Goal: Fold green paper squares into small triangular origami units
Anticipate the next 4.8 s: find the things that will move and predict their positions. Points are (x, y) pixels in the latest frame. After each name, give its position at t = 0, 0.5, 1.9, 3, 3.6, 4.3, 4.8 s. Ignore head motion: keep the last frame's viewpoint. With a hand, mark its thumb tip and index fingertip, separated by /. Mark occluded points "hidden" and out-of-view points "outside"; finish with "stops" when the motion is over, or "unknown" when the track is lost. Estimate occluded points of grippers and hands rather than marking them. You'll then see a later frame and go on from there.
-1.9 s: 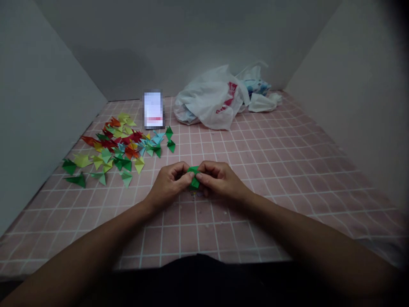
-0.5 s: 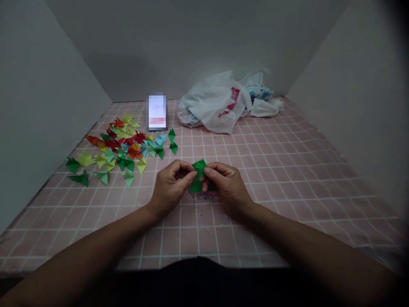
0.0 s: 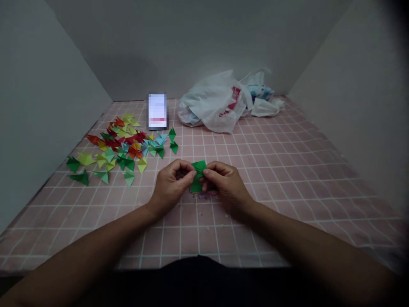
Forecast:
folded green origami paper: (199, 169) (198, 172) (198, 177) (199, 178) (202, 179) (198, 178) (201, 170)
left hand: (197, 173)/(192, 172) (196, 170)/(196, 162) (199, 175)/(194, 178) (200, 174)/(198, 180) (201, 180)/(199, 180) (197, 171)/(195, 182) (199, 177)/(196, 176)

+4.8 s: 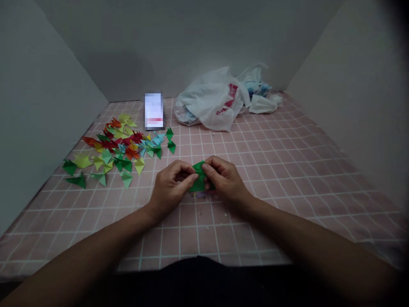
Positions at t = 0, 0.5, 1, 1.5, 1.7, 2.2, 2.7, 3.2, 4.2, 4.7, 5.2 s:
left hand: (197, 176)/(194, 176) (195, 175)/(191, 177) (195, 174)/(190, 175) (195, 175)/(191, 177) (194, 175)/(191, 176) (195, 173)/(188, 173) (197, 174)/(190, 161) (196, 174)/(188, 163) (194, 172)/(188, 168) (192, 171)/(182, 169) (194, 171)/(184, 167)
right hand: (200, 165)/(204, 174) (197, 170)/(205, 177) (197, 168)/(202, 176) (197, 171)/(204, 177) (197, 172)/(204, 178) (195, 173)/(203, 178) (197, 170)/(206, 175) stops

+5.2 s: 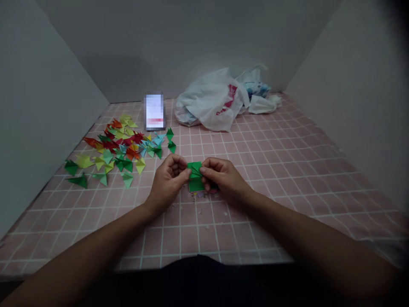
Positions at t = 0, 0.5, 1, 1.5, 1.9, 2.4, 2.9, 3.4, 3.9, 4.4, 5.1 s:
left hand: (194, 171)/(185, 167) (197, 173)/(191, 166) (196, 171)/(191, 170) (195, 172)/(187, 169) (194, 169)/(192, 173) (197, 171)/(194, 174) (196, 171)/(192, 172) (193, 170)/(189, 160) (196, 171)/(191, 167) (194, 172)/(193, 169) (191, 173)/(191, 172)
right hand: (196, 169)/(205, 174) (196, 170)/(204, 174) (196, 172)/(203, 175) (194, 173)/(201, 177) (194, 174)/(201, 179) (196, 171)/(203, 177) (197, 170)/(203, 180) (193, 177)/(199, 177) (197, 173)/(200, 175) stops

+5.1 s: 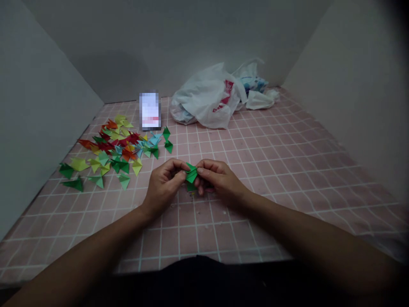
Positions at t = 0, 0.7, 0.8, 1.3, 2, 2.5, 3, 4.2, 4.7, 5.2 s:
left hand: (188, 172)/(188, 172) (190, 170)/(188, 164) (192, 172)/(190, 165) (189, 169)/(189, 172) (191, 171)/(185, 170) (194, 174)/(191, 173) (191, 171)/(195, 173) (190, 170)/(183, 164) (190, 170)/(186, 169) (191, 170)/(186, 165)

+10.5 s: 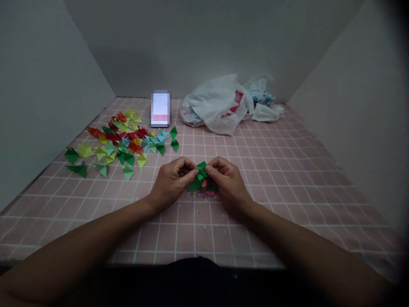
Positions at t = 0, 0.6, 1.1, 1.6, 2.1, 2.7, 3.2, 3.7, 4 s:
left hand: (197, 171)/(196, 172) (197, 172)/(195, 174) (198, 173)/(196, 176) (199, 174)/(197, 178) (200, 177)/(197, 180) (198, 171)/(192, 159) (198, 169)/(193, 169) (202, 173)/(198, 173) (200, 172)/(198, 172)

